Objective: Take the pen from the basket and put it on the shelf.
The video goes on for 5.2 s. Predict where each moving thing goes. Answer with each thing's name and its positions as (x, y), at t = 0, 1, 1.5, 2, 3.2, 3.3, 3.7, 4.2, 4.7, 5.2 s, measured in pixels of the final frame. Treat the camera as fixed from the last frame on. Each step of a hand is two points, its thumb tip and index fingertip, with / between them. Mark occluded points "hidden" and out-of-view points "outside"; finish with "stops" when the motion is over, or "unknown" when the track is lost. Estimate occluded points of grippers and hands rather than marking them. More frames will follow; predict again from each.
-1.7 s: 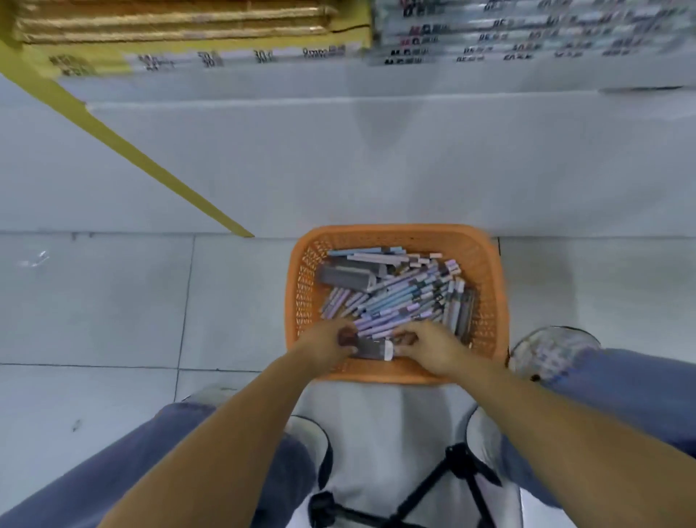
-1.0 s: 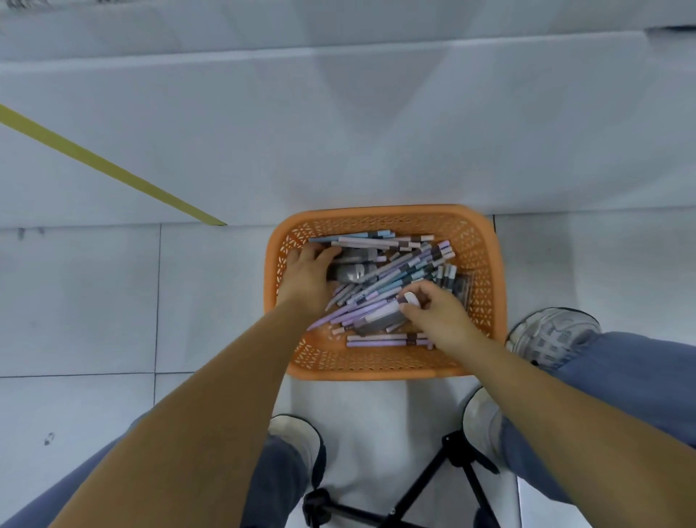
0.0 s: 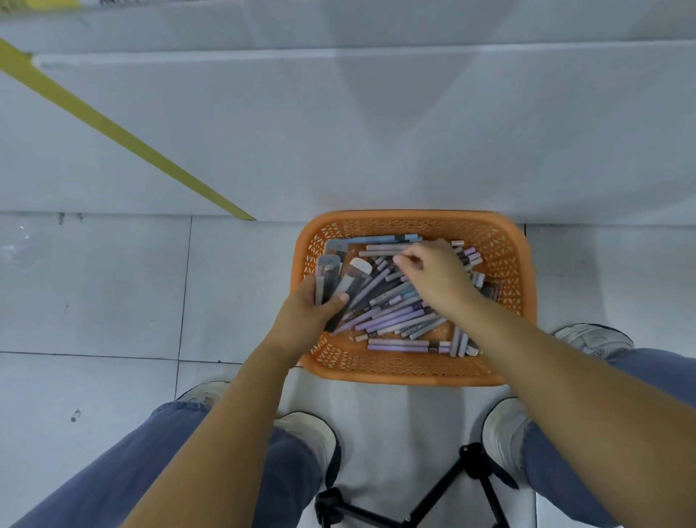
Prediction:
pencil lead case with white cap: hidden hidden hidden hidden (424, 286) (425, 275) (437, 253) (509, 125) hidden hidden
pencil lead case with white cap: hidden hidden hidden hidden (412, 300) (406, 295) (455, 266) hidden hidden hidden
left hand: (345, 290)/(344, 276) (390, 303)/(395, 280) (387, 329)/(383, 302) (372, 318)/(365, 292) (402, 304)/(392, 277) (405, 302)/(394, 268) (442, 269)/(410, 201) unknown
right hand: (393, 258)/(393, 267) (428, 295)/(426, 285) (483, 319)/(469, 314) (487, 336)/(458, 327) (424, 281)/(419, 267) (419, 279)/(415, 265) (463, 247)/(421, 240) unknown

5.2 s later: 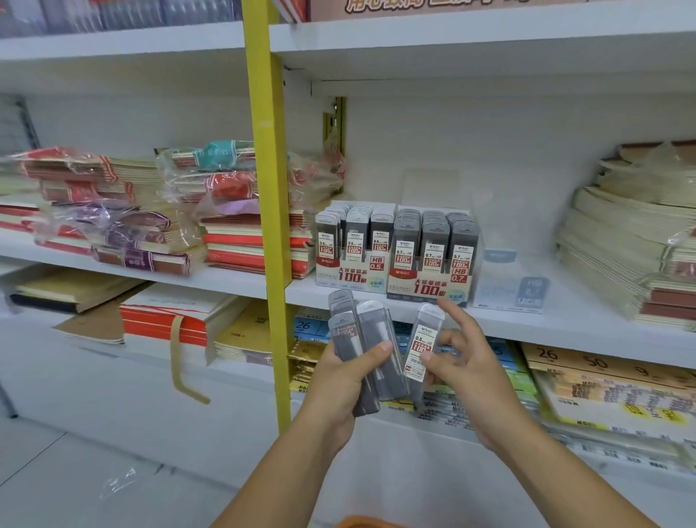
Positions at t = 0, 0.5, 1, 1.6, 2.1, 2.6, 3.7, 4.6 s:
pencil lead case with white cap: (422, 348) (400, 234) (405, 230) (398, 246) (403, 248) (375, 189) (373, 237) (373, 237)
pencil lead case with white cap: (382, 351) (342, 311) (341, 306) (359, 311) (354, 311) (330, 305) (369, 312) (392, 262)
pencil lead case with grey cap: (341, 304) (298, 273) (300, 269) (321, 268) (314, 269) (284, 268) (324, 278) (320, 276)
pencil lead case with grey cap: (353, 363) (315, 325) (316, 321) (332, 324) (325, 324) (299, 321) (324, 337) (320, 333)
left hand: (391, 341)/(373, 324) (344, 300)/(327, 289) (346, 295)/(327, 283) (369, 303)/(351, 284) (356, 301)/(340, 285) (329, 296)/(314, 284) (360, 320)/(360, 307) (354, 310)/(345, 297)
right hand: (417, 351)/(436, 296) (406, 231)/(423, 197) (410, 224)/(414, 194) (367, 321)/(367, 286) (402, 236)/(408, 206) (379, 172)/(391, 152) (371, 286)/(366, 266) (400, 237)/(393, 214)

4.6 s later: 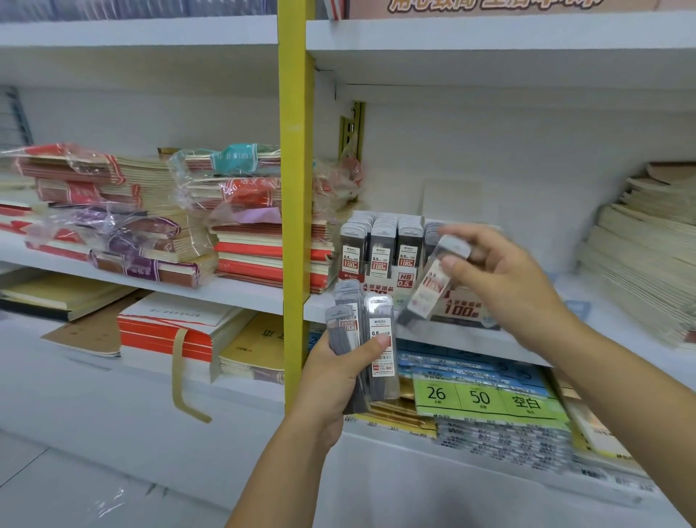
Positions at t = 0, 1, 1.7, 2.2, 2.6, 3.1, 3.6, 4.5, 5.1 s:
pencil lead case with white cap: (381, 346) (370, 334) (407, 253) (407, 259) (407, 256) hidden hidden hidden hidden
pencil lead case with white cap: hidden hidden (348, 322) (355, 324) (371, 331) (422, 229) (415, 226) (408, 263) (407, 262)
pencil lead case with grey cap: (348, 294) (327, 283) (316, 288) (322, 287) (334, 291) (330, 291) (328, 293) (331, 294) (391, 297)
pencil lead case with grey cap: (348, 357) (334, 345) (326, 348) (328, 348) (336, 353) (335, 351) (331, 350) (335, 349) (342, 357)
left hand: (386, 332)/(375, 318) (372, 318)/(355, 301) (356, 325)/(346, 309) (360, 322)/(350, 305) (371, 331)/(365, 317) (367, 325)/(363, 319) (362, 322)/(355, 313) (367, 324)/(359, 313) (380, 334)/(377, 315)
right hand: (442, 256)/(436, 231) (361, 299)/(354, 278) (407, 232)/(409, 216) (406, 221)/(407, 218) (381, 291)/(373, 271) (436, 200)/(432, 194) (419, 193)/(416, 189) (406, 223)/(401, 215) (402, 274)/(397, 268)

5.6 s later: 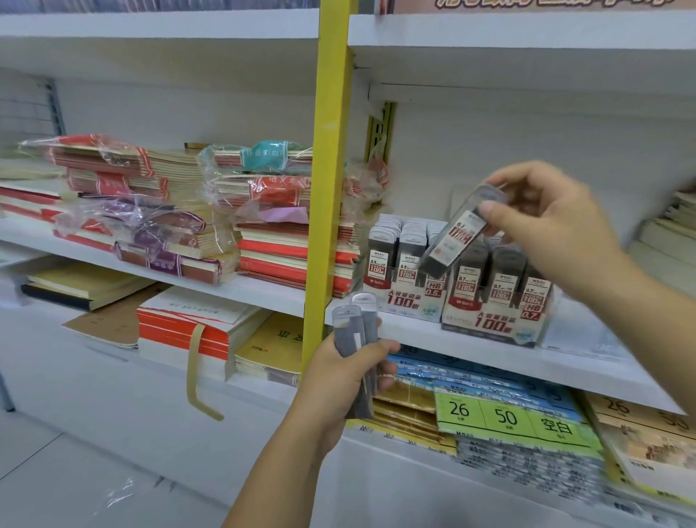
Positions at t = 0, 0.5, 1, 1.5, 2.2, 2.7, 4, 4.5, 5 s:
pencil lead case with grey cap: (461, 231) (474, 276) (487, 270) (487, 270) hidden hidden hidden hidden hidden
pencil lead case with grey cap: (368, 332) (389, 334) (421, 357) (447, 326) (500, 246) (487, 251) (471, 280) stops
pencil lead case with grey cap: (352, 359) (372, 361) (395, 373) (384, 371) (383, 362) (396, 350) (457, 349) (538, 252) (505, 287)
left hand: (394, 340)/(383, 327) (408, 340)/(401, 326) (439, 362)/(434, 339) (431, 359)/(425, 334) (407, 338)/(412, 344) (408, 333)/(413, 326) (444, 368)/(449, 342) (483, 360)/(459, 298) (474, 363)/(459, 302)
right hand: (479, 204)/(484, 188) (479, 247)/(475, 231) (425, 320)/(412, 306) (467, 291)/(451, 283) (530, 228)/(520, 212) (499, 221)/(503, 203) (475, 311)/(476, 301) (558, 232)/(557, 212) (528, 271)/(519, 248)

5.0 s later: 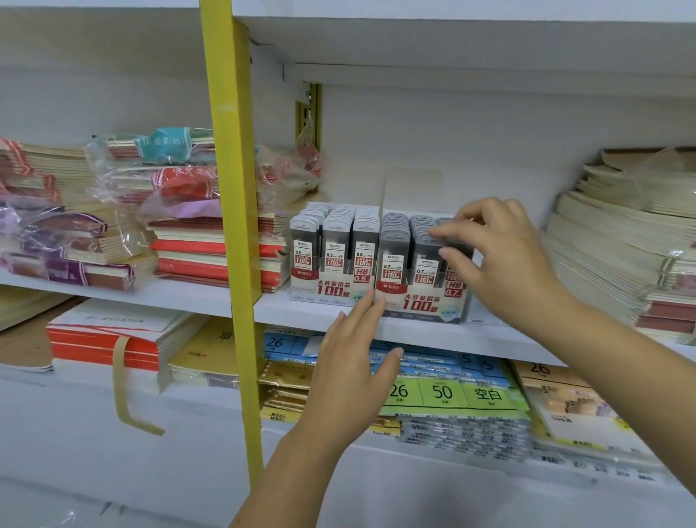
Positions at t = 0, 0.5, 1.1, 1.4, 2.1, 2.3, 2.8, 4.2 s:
grey pen: hidden hidden hidden hidden outside outside (537, 484) (487, 205)
bunch of purple pens: hidden hidden outside outside outside outside (482, 467) (408, 198)
left hand: (402, 345)/(385, 286) outside outside outside outside outside (516, 483)/(521, 470) (429, 209)/(431, 213)
right hand: (445, 249)/(437, 227) outside outside outside outside outside (540, 437)/(531, 421) (473, 201)/(487, 179)

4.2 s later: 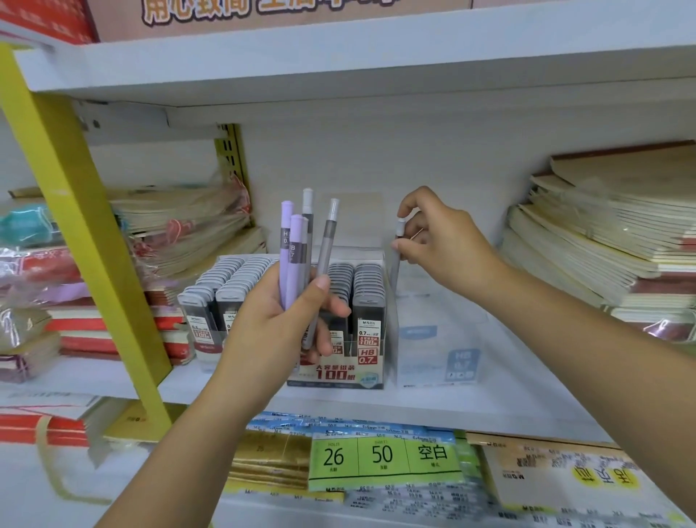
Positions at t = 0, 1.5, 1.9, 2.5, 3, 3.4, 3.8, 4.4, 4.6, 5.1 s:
grey pen: (323, 267) (351, 281) (417, 238) (405, 267) (384, 279) stops
grey pen: (307, 245) (354, 258) (324, 256) (324, 260) (354, 277) (431, 223) (412, 267) (405, 275) (400, 287) hidden
grey pen: hidden hidden hidden hidden hidden hidden (329, 272) (334, 281) (349, 276) (422, 245)
bunch of purple pens: (293, 267) (327, 277) (304, 278) (302, 281) (327, 290) (311, 286) (306, 279) (308, 289) (321, 291) (305, 283)
left hand: (319, 276)/(325, 279) (364, 294)/(372, 280) (329, 286)/(336, 309) (329, 290)/(335, 308) (362, 308)/(367, 297) (339, 296)/(350, 301) (325, 286)/(341, 297) (335, 296)/(349, 291) (348, 296)/(367, 289) (323, 285)/(347, 284)
right hand: (394, 242)/(403, 219) (378, 226)/(370, 219) (427, 208)/(424, 201) (401, 241)/(414, 229) (371, 234)/(364, 220) (461, 166)/(465, 150) (411, 243)/(414, 234) (401, 251)/(411, 245) (369, 235)/(363, 238) (433, 197)/(433, 191)

